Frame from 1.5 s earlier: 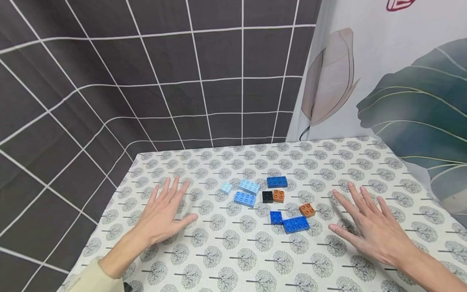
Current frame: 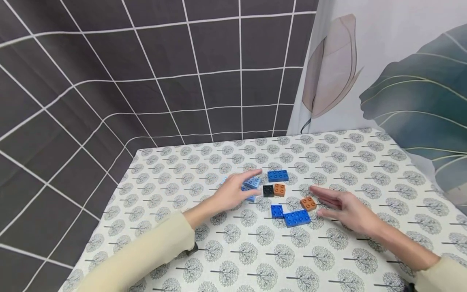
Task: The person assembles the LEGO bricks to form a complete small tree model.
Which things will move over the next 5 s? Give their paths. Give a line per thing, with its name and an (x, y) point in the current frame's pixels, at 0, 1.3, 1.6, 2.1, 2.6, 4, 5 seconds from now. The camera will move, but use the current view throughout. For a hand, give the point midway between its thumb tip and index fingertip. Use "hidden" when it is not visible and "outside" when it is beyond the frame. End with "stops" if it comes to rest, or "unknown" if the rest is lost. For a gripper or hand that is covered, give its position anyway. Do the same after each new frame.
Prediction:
orange square brick: (279, 190) (277, 186) (266, 185) (252, 197) (248, 211) (253, 217) (254, 216)
orange square brick: (308, 204) (309, 199) (303, 196) (278, 209) (264, 219) (255, 225) (255, 225)
left hand: (264, 181) (281, 184) (269, 184) (255, 197) (249, 210) (255, 218) (256, 219)
right hand: (317, 200) (315, 200) (309, 197) (284, 209) (269, 220) (260, 220) (259, 220)

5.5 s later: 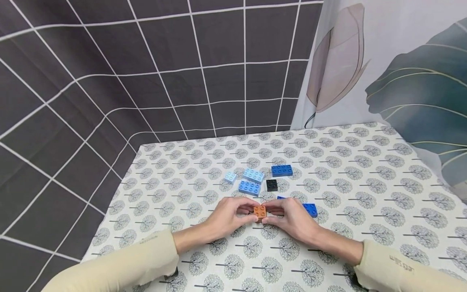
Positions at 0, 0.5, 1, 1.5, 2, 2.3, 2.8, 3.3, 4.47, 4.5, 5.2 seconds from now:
black square brick: (271, 185) (271, 185) (271, 185) (271, 185) (271, 185) (271, 185) (271, 185) (271, 182) (257, 199) (257, 200) (259, 208)
left hand: (261, 214) (261, 215) (261, 215) (262, 214) (265, 186) (272, 183) (275, 184) (274, 182) (260, 200) (260, 201) (261, 209)

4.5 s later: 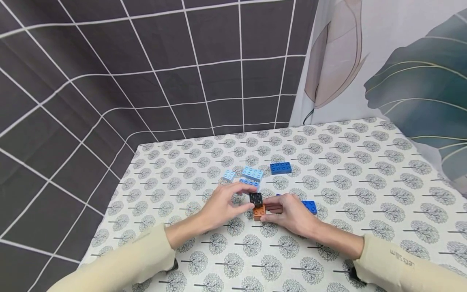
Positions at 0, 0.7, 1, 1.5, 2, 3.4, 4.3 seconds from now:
left hand: (258, 199) (260, 208) (260, 207) (260, 208) (260, 208) (261, 209) (250, 184)

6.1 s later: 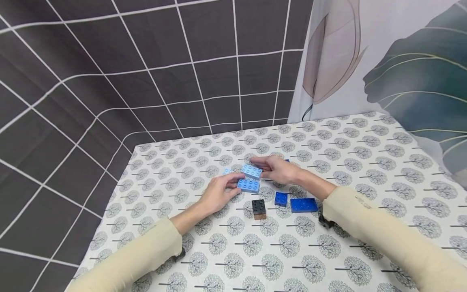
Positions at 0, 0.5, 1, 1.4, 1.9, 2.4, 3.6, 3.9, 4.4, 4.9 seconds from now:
sky blue long brick: (248, 186) (247, 187) (245, 186) (246, 196) (244, 203) stops
pale blue long brick: (252, 171) (252, 171) (252, 173) (265, 181) (273, 195) (273, 200) stops
left hand: (246, 184) (244, 186) (242, 188) (241, 197) (241, 204) (241, 206) (242, 206) (242, 206) (245, 206) (247, 206)
right hand: (258, 168) (255, 170) (256, 173) (268, 181) (276, 196) (277, 203) (275, 205) (274, 205) (274, 204) (264, 205)

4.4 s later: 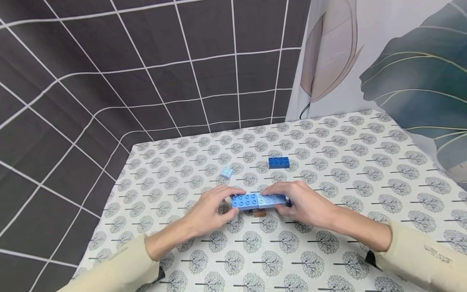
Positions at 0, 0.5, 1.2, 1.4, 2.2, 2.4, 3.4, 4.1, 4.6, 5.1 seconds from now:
orange square brick: (259, 214) (259, 214) (259, 214) (258, 214) (259, 214) (259, 214) (259, 214) (259, 202) (258, 196) (258, 196)
sky blue long brick: (245, 201) (245, 201) (245, 202) (245, 202) (245, 201) (245, 201) (246, 201) (245, 189) (246, 183) (246, 183)
pale blue long brick: (271, 200) (271, 200) (269, 199) (269, 198) (269, 198) (269, 198) (270, 199) (269, 187) (269, 180) (269, 181)
left hand: (245, 204) (247, 203) (252, 204) (254, 203) (258, 203) (258, 203) (261, 203) (260, 191) (260, 183) (260, 184)
right hand: (274, 202) (263, 202) (260, 203) (261, 203) (260, 203) (260, 203) (264, 203) (263, 192) (263, 184) (264, 184)

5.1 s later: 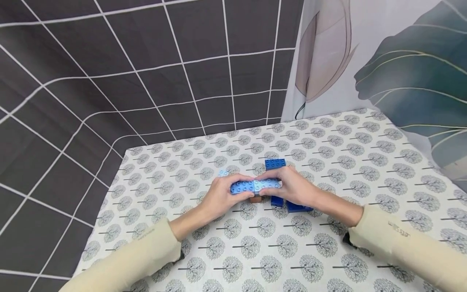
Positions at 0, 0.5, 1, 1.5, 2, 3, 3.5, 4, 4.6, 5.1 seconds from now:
dark blue long brick: (275, 163) (275, 163) (275, 163) (275, 163) (276, 164) (275, 163) (266, 176) (263, 179) (262, 181) (255, 183)
left hand: (257, 188) (257, 187) (248, 185) (240, 186) (239, 187) (248, 186) (250, 184) (252, 181) (256, 181) (251, 182)
right hand: (261, 188) (265, 179) (287, 166) (287, 162) (283, 163) (283, 163) (274, 175) (272, 178) (270, 182) (265, 183)

